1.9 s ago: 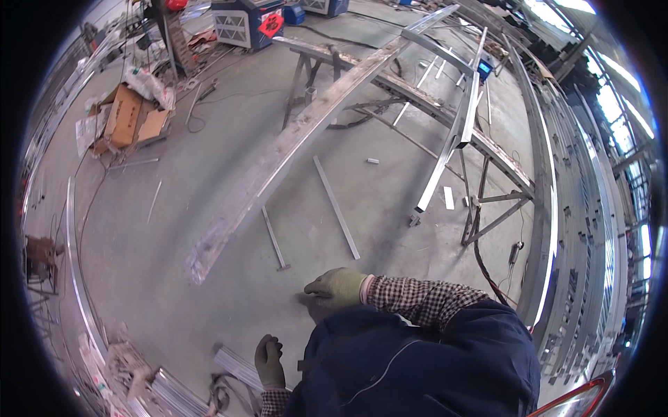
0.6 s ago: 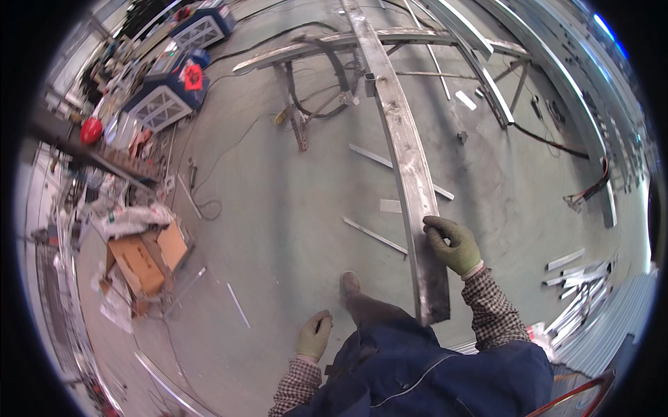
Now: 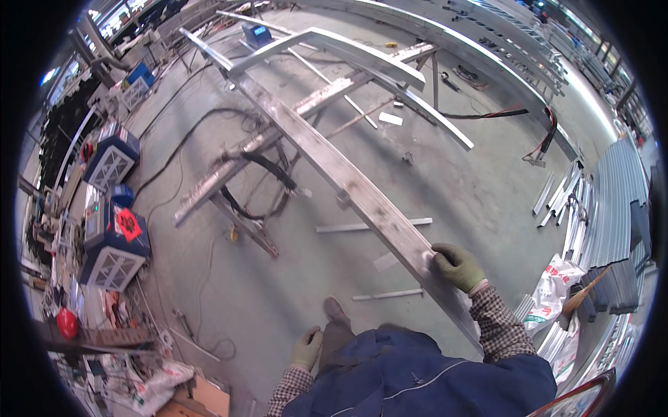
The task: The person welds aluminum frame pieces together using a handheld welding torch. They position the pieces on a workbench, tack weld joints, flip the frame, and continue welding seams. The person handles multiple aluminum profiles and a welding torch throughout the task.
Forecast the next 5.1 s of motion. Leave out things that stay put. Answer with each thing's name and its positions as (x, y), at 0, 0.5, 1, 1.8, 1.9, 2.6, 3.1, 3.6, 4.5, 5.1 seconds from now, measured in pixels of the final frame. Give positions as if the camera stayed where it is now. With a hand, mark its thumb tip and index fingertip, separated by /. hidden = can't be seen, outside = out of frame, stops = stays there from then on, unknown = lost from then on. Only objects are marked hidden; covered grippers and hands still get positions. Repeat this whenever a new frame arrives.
L-shaped aluminum frame piece: (344, 46) (344, 46) (344, 46) (339, 44) (337, 42) (337, 45) (342, 48) (350, 53) (365, 62) (369, 66)
left hand: (320, 334)/(319, 331) (278, 230)/(277, 228) (234, 135)/(228, 132) (235, 85)/(230, 71) (237, 84)/(232, 71) (236, 85)/(228, 80) (234, 89)/(230, 84) (239, 95)/(234, 91) (238, 101)/(234, 93) (235, 102)/(232, 94)
right hand: (437, 259)/(435, 249) (424, 181)/(427, 175) (425, 101)/(423, 109) (414, 100)/(420, 100) (412, 104)/(419, 102) (438, 101)/(431, 101) (436, 96)/(426, 100) (449, 109)/(441, 113) (457, 116)/(446, 120) (456, 117)/(445, 122)

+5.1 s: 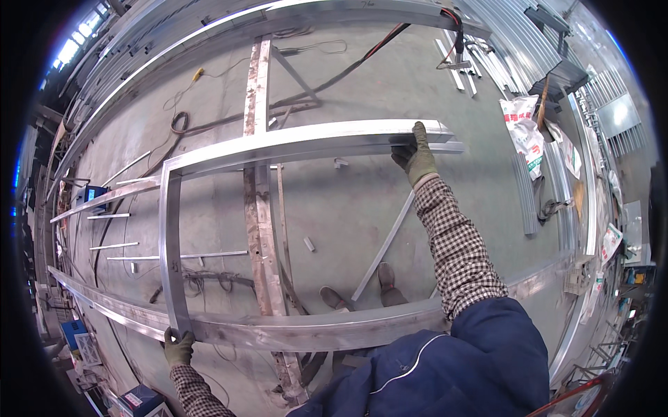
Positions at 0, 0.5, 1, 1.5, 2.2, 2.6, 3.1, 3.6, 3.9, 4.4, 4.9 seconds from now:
L-shaped aluminum frame piece: (247, 149) (240, 151) (269, 148) stops
left hand: (190, 334)/(171, 327) (187, 339)/(159, 328) (345, 278)/(328, 258) (473, 292)/(463, 274) (548, 256)/(541, 246) (558, 216)/(549, 209) (552, 197)/(541, 196) (519, 160)/(506, 163) (497, 136)/(484, 141) (461, 112)/(452, 123) (426, 79)/(415, 88)
right hand: (418, 123)/(402, 134) (443, 142)/(433, 147) (568, 222)/(561, 217) (575, 298)/(570, 293) (588, 244)/(582, 242) (581, 216)/(579, 217) (571, 176)/(568, 178) (522, 112)/(517, 115) (480, 54)/(473, 53) (380, 16)/(366, 4) (375, 16)/(370, 11)

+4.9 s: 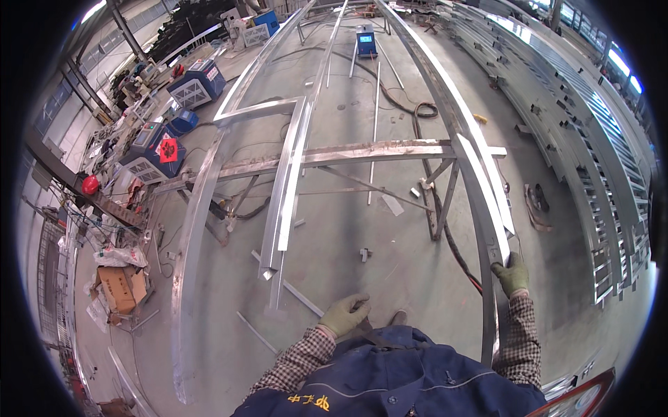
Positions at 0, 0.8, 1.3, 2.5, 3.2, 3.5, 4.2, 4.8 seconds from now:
L-shaped aluminum frame piece: (288, 154) (288, 154) (288, 154) (286, 157) (280, 178) (287, 173) (300, 162) (319, 167)
short mitered aluminum tube: (486, 200) (393, 278) (378, 269) (381, 267) (367, 269) (314, 268) (311, 247) (360, 250)
left hand: (368, 307)/(366, 297) (304, 276)/(315, 275) (273, 276)/(271, 274) (274, 281)/(268, 281) (280, 281)/(277, 281) (288, 294)/(284, 283) (239, 217)/(241, 208) (226, 137)/(219, 125)
right hand: (494, 267)/(506, 262) (458, 291)/(450, 268) (431, 277)/(422, 255) (420, 276)/(415, 251) (324, 282)/(314, 282) (331, 276)/(323, 277) (340, 287)/(338, 281) (323, 288)/(337, 293)

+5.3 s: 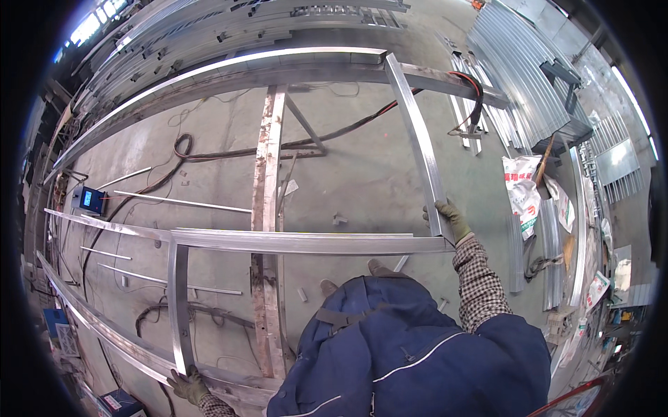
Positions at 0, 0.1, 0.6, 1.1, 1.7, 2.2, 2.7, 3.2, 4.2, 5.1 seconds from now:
L-shaped aluminum frame piece: (261, 243) (262, 243) (250, 244) (249, 244) (248, 244) (249, 244) (245, 245) (257, 239) hidden hidden
left hand: (192, 369)/(172, 371) (192, 369)/(174, 372) (183, 367)/(168, 370) (180, 366)/(166, 369) stops
right hand: (437, 203)/(432, 197) (437, 203)/(432, 198) (425, 201)/(420, 196) (422, 200)/(418, 196) (424, 202)/(422, 195) (423, 203)/(420, 196) (417, 201)/(415, 193) (436, 206)/(425, 203) (415, 203)/(419, 191) (416, 201)/(420, 190)

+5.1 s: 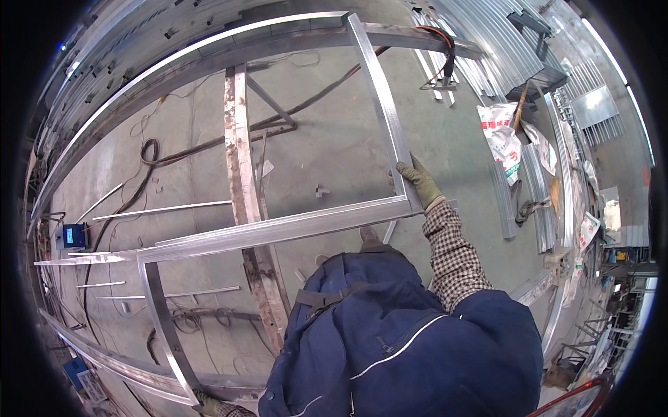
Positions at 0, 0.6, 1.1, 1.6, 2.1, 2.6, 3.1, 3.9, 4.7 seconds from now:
L-shaped aluminum frame piece: hidden hidden hidden hidden (225, 239) (242, 221) (299, 191) (255, 202) (289, 200)
short mitered aluminum tube: (387, 108) (386, 103) (381, 106) (384, 105) (381, 103) (380, 104) (381, 127) (380, 109) (369, 111)
right hand: (398, 164)/(399, 152) (397, 162)/(402, 150) (395, 162)/(396, 151) (396, 158)/(395, 149) (397, 160)/(396, 152) (397, 165)/(395, 154) (387, 168)/(390, 154) (389, 172)/(389, 158) (377, 177)/(384, 155)

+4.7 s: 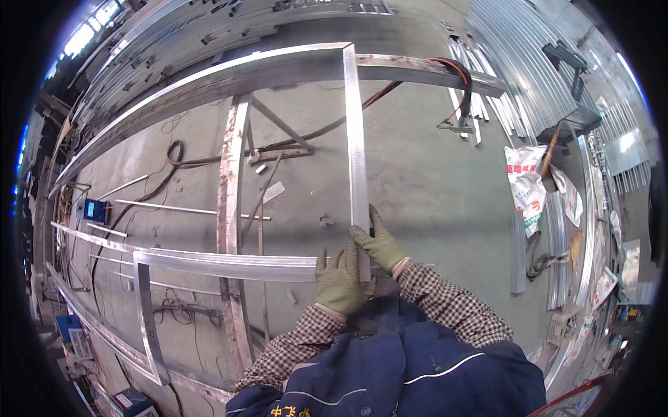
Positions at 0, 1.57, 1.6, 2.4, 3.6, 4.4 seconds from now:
L-shaped aluminum frame piece: (207, 264) (228, 217) (228, 214) (234, 128) stops
short mitered aluminum tube: (357, 156) (348, 135) (347, 134) (342, 139) (338, 121) (328, 127)
handheld welding torch: (460, 122) (460, 122) (460, 122) (460, 122) (460, 122) (466, 143)
left hand: (373, 278)/(351, 243) (374, 297)/(340, 263) (376, 295)/(340, 262) (376, 200)/(352, 199) (363, 141)/(346, 149) (352, 144)/(337, 155)
right hand: (352, 229)/(370, 204) (348, 146)/(344, 148) (348, 146)/(344, 148) (365, 74)/(358, 77) (340, 60)/(345, 56) (455, 148)/(455, 149)

